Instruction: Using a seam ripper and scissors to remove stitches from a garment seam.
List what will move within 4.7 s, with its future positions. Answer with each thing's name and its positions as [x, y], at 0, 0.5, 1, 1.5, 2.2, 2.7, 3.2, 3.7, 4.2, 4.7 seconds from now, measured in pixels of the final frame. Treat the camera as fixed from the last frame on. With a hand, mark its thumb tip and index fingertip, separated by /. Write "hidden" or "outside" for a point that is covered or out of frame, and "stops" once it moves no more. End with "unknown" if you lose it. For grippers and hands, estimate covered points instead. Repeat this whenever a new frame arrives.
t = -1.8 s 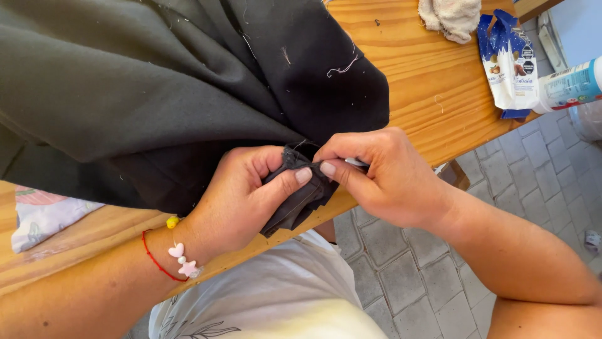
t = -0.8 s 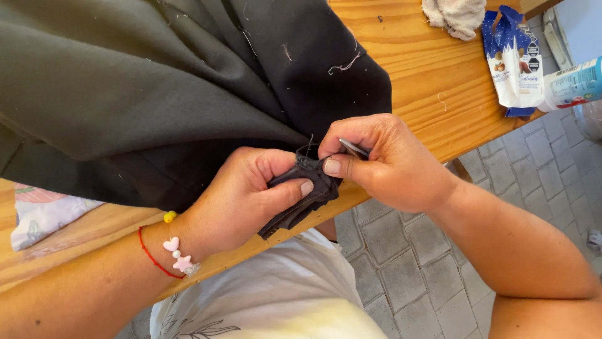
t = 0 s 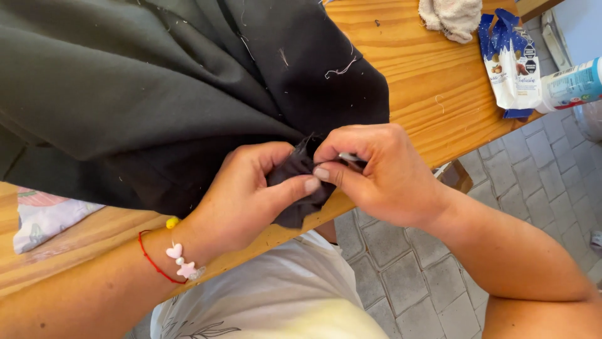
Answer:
scissors with red and black handles: [370, 169] [367, 164] [374, 173] [376, 166] [365, 160] [362, 161] [361, 163] [391, 140] [402, 154] [421, 155]
left hand: [318, 182]/[310, 186] [314, 181]/[305, 195] [295, 152]/[287, 180] [307, 174]/[299, 178] [301, 166]/[291, 184] [306, 179]/[285, 197] [309, 183]/[296, 199] [305, 170]/[306, 182] [298, 168]/[276, 190] [297, 171]/[275, 188]
right hand: [320, 167]/[323, 175] [318, 166]/[324, 174] [330, 170]/[326, 172] [324, 166]/[317, 160] [313, 158]/[320, 164] [313, 157]/[317, 164] [310, 160]/[316, 166] [336, 149]/[335, 76] [380, 171]/[319, 134] [339, 164]/[359, 172]

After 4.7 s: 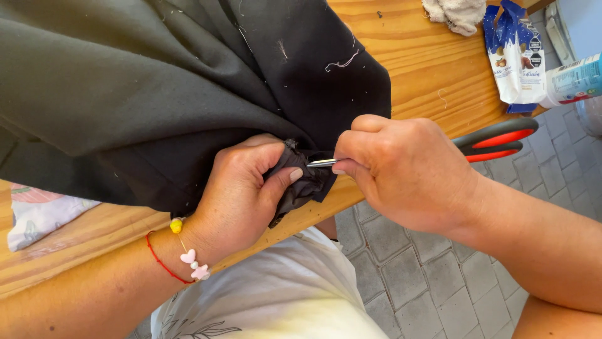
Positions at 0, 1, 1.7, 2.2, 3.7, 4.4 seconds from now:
scissors with red and black handles: [423, 151] [432, 149] [419, 152] [374, 160] [436, 142] [443, 170]
left hand: [296, 167]/[274, 185] [296, 172]/[264, 186] [298, 168]/[279, 188] [302, 176]/[289, 189] [349, 269]/[358, 255] [339, 144]/[318, 156]
right hand: [340, 160]/[360, 168] [360, 161]/[356, 175] [345, 150]/[344, 151] [316, 163]/[327, 171] [392, 136]/[389, 159] [376, 170]/[379, 139]

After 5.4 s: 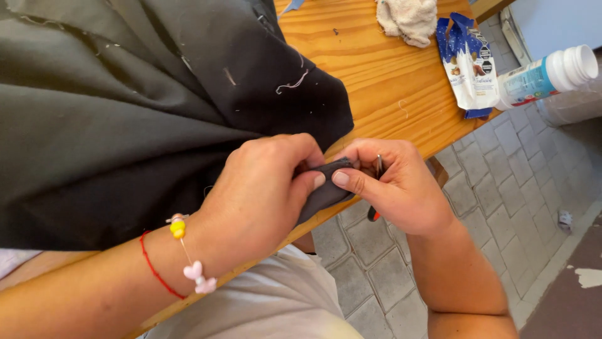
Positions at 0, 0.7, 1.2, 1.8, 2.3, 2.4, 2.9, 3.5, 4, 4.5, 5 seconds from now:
scissors with red and black handles: [378, 179] [388, 179] [385, 181] [389, 176] [377, 177] [368, 188] [378, 183] [382, 185] [361, 162] [372, 162] [378, 166]
left hand: [317, 178]/[316, 180] [314, 168]/[320, 185] [316, 169]/[323, 187] [315, 168]/[323, 183] [288, 186]/[307, 175] [280, 185]/[287, 187] [314, 182]/[308, 181] [255, 156]/[265, 162] [282, 179]/[305, 169] [297, 163]/[303, 172] [300, 167]/[311, 170]
right hand: [334, 174]/[332, 180] [338, 182]/[325, 179] [332, 176]/[333, 175] [337, 171]/[332, 169] [350, 183]/[331, 183] [343, 195]/[327, 206] [346, 168]/[348, 178] [353, 188]/[356, 201] [325, 167]/[320, 164] [331, 158]/[332, 163] [319, 157]/[319, 161]

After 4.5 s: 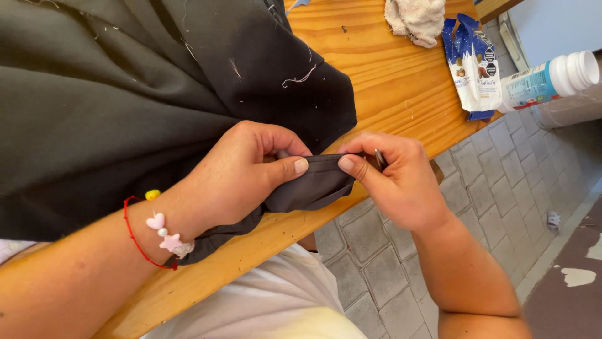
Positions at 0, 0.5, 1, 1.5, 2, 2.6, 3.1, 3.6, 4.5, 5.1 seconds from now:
scissors with red and black handles: [382, 164] [390, 169] [382, 173] [387, 161] [382, 191] [388, 171] [388, 170] [386, 172] [384, 170] [395, 175]
left hand: [307, 163]/[312, 172] [310, 167]/[320, 170] [276, 175]/[278, 174] [281, 160]/[310, 167] [306, 180]/[317, 164] [302, 191]/[328, 187] [302, 191]/[328, 187] [301, 191]/[328, 191] [298, 199]/[321, 210] [298, 189]/[328, 189]
right hand: [340, 159]/[340, 164] [330, 158]/[330, 163] [329, 173]/[325, 174] [339, 157]/[349, 157] [316, 212]/[319, 196] [342, 168]/[330, 178] [328, 174]/[336, 178] [340, 168]/[322, 172] [343, 171]/[327, 181] [337, 190]/[339, 180]

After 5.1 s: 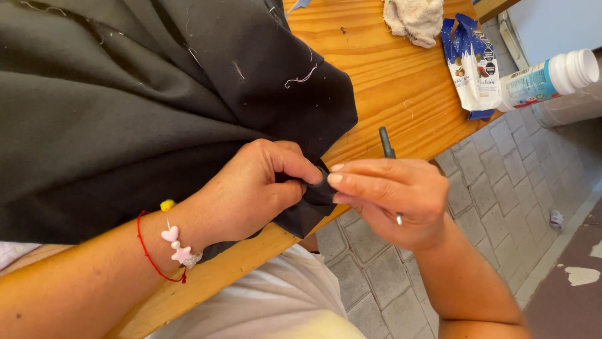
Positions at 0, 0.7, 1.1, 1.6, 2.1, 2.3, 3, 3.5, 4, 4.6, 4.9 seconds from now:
scissors with red and black handles: [392, 174] [385, 177] [387, 177] [383, 179] [401, 176] [396, 174] [385, 175] [381, 176] [383, 189] [393, 167] [381, 187]
left hand: [296, 189]/[327, 189] [295, 187]/[326, 189] [315, 183]/[321, 194] [314, 185]/[322, 196] [312, 178]/[316, 187] [311, 178]/[316, 187] [310, 180]/[316, 185] [308, 180]/[315, 186] [314, 184]/[321, 189] [322, 196]/[321, 202] [312, 204]/[311, 209]
right hand: [335, 190]/[337, 180] [344, 186]/[333, 190] [331, 188]/[338, 180] [354, 174]/[344, 184] [347, 174]/[349, 177] [347, 174]/[353, 176] [338, 179]/[346, 177] [336, 179]/[345, 178] [324, 186]/[328, 167] [376, 145]/[369, 151] [320, 217]/[320, 164]

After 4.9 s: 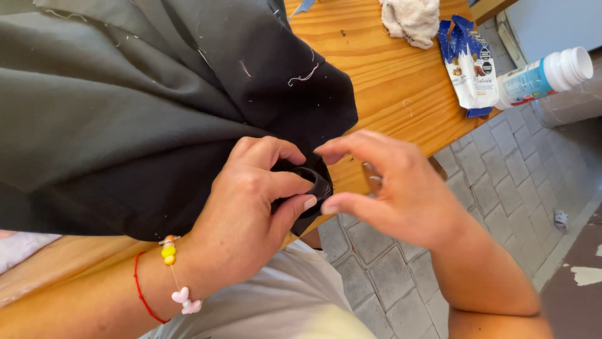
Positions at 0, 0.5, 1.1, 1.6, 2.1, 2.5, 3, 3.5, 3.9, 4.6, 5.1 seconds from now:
dark gray garment: [167, 117] [158, 117] [154, 117] [150, 117] [154, 116] [154, 115] [143, 113] [149, 117] [151, 116] [163, 116] [162, 117]
scissors with red and black handles: [378, 176] [377, 166] [375, 178] [421, 117] [359, 87] stops
left hand: [312, 195]/[311, 201] [289, 194]/[291, 197] [286, 185]/[291, 189] [281, 179]/[274, 190] [276, 173]/[274, 182] [281, 179]/[280, 187] [273, 189]/[279, 198] [272, 184]/[263, 197] [261, 192]/[290, 168] [295, 162]/[301, 177] [293, 161]/[299, 182]
right hand: [320, 207]/[319, 157] [332, 161]/[330, 174] [319, 175]/[316, 189] [324, 122]/[350, 106] [323, 135]/[312, 111] [310, 164]/[307, 168] [300, 185]/[309, 199] [312, 211]/[328, 175] [321, 164]/[317, 167] [324, 149]/[320, 137] [316, 166]/[302, 168]

